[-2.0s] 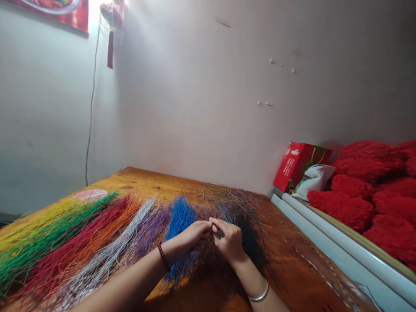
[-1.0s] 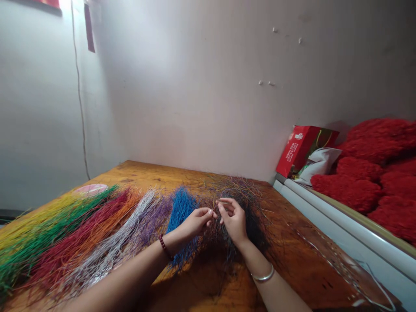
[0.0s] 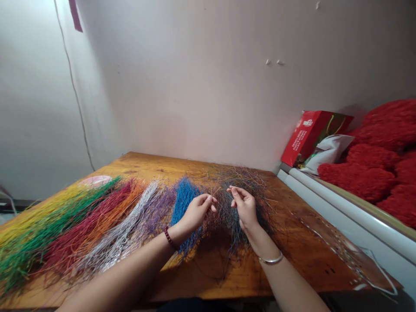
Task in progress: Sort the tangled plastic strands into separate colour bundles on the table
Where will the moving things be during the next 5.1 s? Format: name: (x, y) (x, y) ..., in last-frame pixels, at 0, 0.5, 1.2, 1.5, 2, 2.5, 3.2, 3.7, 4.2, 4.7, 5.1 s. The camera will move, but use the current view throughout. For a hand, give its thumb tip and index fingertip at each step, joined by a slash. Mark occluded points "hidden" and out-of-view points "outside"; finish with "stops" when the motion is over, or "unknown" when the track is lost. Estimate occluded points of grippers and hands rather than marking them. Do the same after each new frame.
small tangle of mixed plastic strands: (211, 217) (193, 201) (209, 205) (211, 211) (216, 216) stops
left hand: (215, 197)/(217, 203) (194, 183)/(196, 188) (212, 193)/(214, 197) (217, 198)/(218, 201) (221, 204)/(222, 208) (222, 206)/(223, 209) (223, 205)/(222, 214) (221, 205)/(222, 211) (219, 206)/(220, 213) (217, 204)/(220, 207) (218, 204)/(220, 207)
right hand: (233, 189)/(230, 188) (263, 184)/(251, 186) (221, 200)/(223, 196) (223, 199)/(225, 201) (222, 198)/(225, 189) (229, 192)/(224, 191) (221, 199)/(216, 200) (218, 201)/(218, 194) (218, 203)/(216, 200) (219, 200)/(219, 201) (220, 199)/(220, 198)

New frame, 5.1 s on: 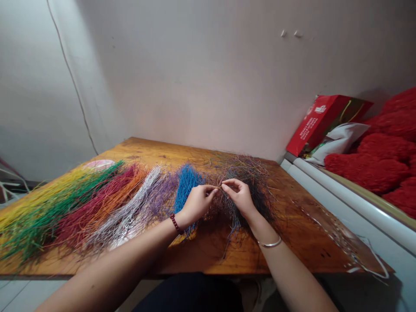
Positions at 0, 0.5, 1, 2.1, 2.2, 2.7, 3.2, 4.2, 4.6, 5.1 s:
small tangle of mixed plastic strands: (216, 199) (216, 201) (216, 200) (213, 197) (213, 197) (210, 199) (212, 199) (203, 199) (199, 200) (196, 193)
long yellow plastic strand: hidden hidden hidden (221, 185) (221, 185) (221, 190) (220, 189) (227, 199) (242, 210) (280, 211)
left hand: (220, 191)/(222, 193) (218, 191)/(220, 195) (222, 188)/(222, 196) (220, 185)/(218, 191) (219, 184)/(218, 190) (217, 182)/(217, 188) (216, 179)/(223, 190) (205, 175)/(205, 182) (199, 172)/(199, 179) (198, 171)/(197, 177)
right hand: (223, 185)/(222, 184) (219, 189)/(217, 184) (223, 185)/(221, 187) (228, 182)/(225, 185) (229, 182)/(226, 184) (236, 179)/(234, 181) (229, 183)/(226, 183) (245, 180)/(243, 184) (264, 184)/(261, 188) (285, 182)/(288, 184)

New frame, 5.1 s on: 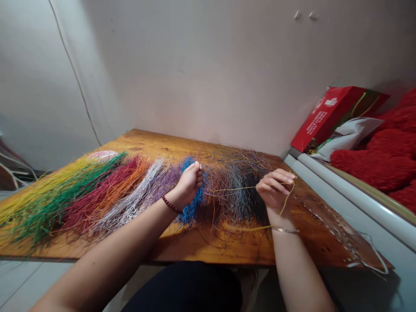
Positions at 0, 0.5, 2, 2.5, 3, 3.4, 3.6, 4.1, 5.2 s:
small tangle of mixed plastic strands: (198, 185) (200, 187) (212, 200) (211, 201) (201, 185) (199, 184) (200, 184) (199, 183) hidden
long yellow plastic strand: (283, 206) (230, 194) (229, 181) (229, 181) (212, 168) (211, 168) (211, 168) (211, 168) hidden
left hand: (201, 164)/(200, 170) (210, 164)/(208, 173) (229, 184)/(226, 192) (228, 184)/(222, 191) (216, 169)/(210, 174) (215, 167)/(208, 172) stops
right hand: (291, 177)/(294, 179) (260, 172)/(259, 172) (236, 178)/(234, 178) (241, 175)/(240, 174) (225, 202)/(223, 201) (224, 235)/(224, 232) (223, 237)/(225, 233) (228, 235)/(230, 234) (198, 175)/(202, 172)

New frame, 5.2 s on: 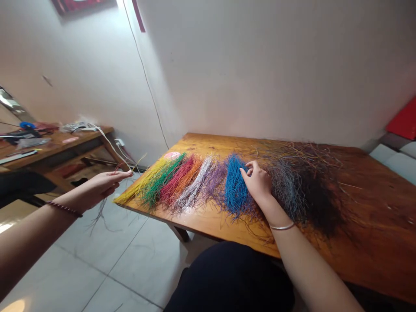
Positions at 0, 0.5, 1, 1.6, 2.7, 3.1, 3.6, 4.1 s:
small tangle of mixed plastic strands: hidden (126, 185) (175, 180) (236, 175) (224, 170) (194, 163) (216, 183) (218, 187)
thin brown plastic strand: hidden hidden hidden (243, 165) (260, 162) (247, 177) (237, 179) (238, 179)
right hand: (243, 170)/(247, 168) (246, 169)/(247, 165) (246, 168)/(245, 165) (245, 162)/(242, 162) (286, 151)/(287, 153) (246, 162)/(246, 162) (239, 166)/(238, 168) (241, 165)/(241, 167)

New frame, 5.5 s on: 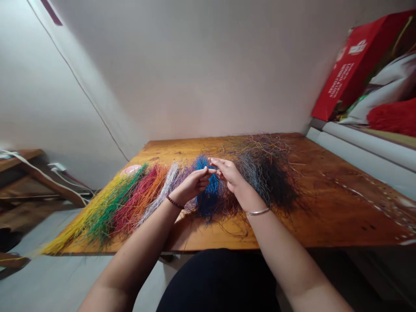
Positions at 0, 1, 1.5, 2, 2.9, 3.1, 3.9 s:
small tangle of mixed plastic strands: (205, 184) (202, 185) (196, 180) (200, 183) (206, 187) (207, 188) (204, 184)
thin brown plastic strand: (216, 173) (221, 171) (233, 166) (234, 166) (233, 164) (234, 163) (239, 161)
left hand: (209, 168)/(214, 173) (209, 169)/(215, 173) (202, 165)/(206, 168) unknown
right hand: (212, 160)/(209, 160) (220, 155)/(222, 157) (235, 150)/(236, 151) (235, 149)/(236, 150) (234, 146)/(234, 149) (235, 146)/(235, 148) (243, 143)/(245, 148)

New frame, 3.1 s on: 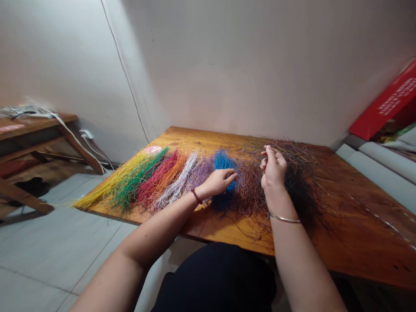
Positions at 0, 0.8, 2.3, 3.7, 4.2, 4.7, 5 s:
small tangle of mixed plastic strands: (228, 184) (225, 179) (228, 176) (222, 172) stops
thin brown plastic strand: (261, 165) (267, 163) (237, 170) (259, 164) (266, 164) (275, 162) (257, 176)
left hand: (239, 176)/(235, 183) (234, 166)/(236, 175) (235, 164)/(234, 173) (227, 158)/(224, 166) (230, 163)/(226, 170) (226, 165)/(224, 170) (226, 166)/(226, 170)
right hand: (268, 147)/(265, 149) (277, 146)/(276, 151) (233, 160)/(232, 155) (268, 149)/(264, 152) (282, 146)/(272, 152) (294, 144)/(281, 149) (255, 158)/(258, 162)

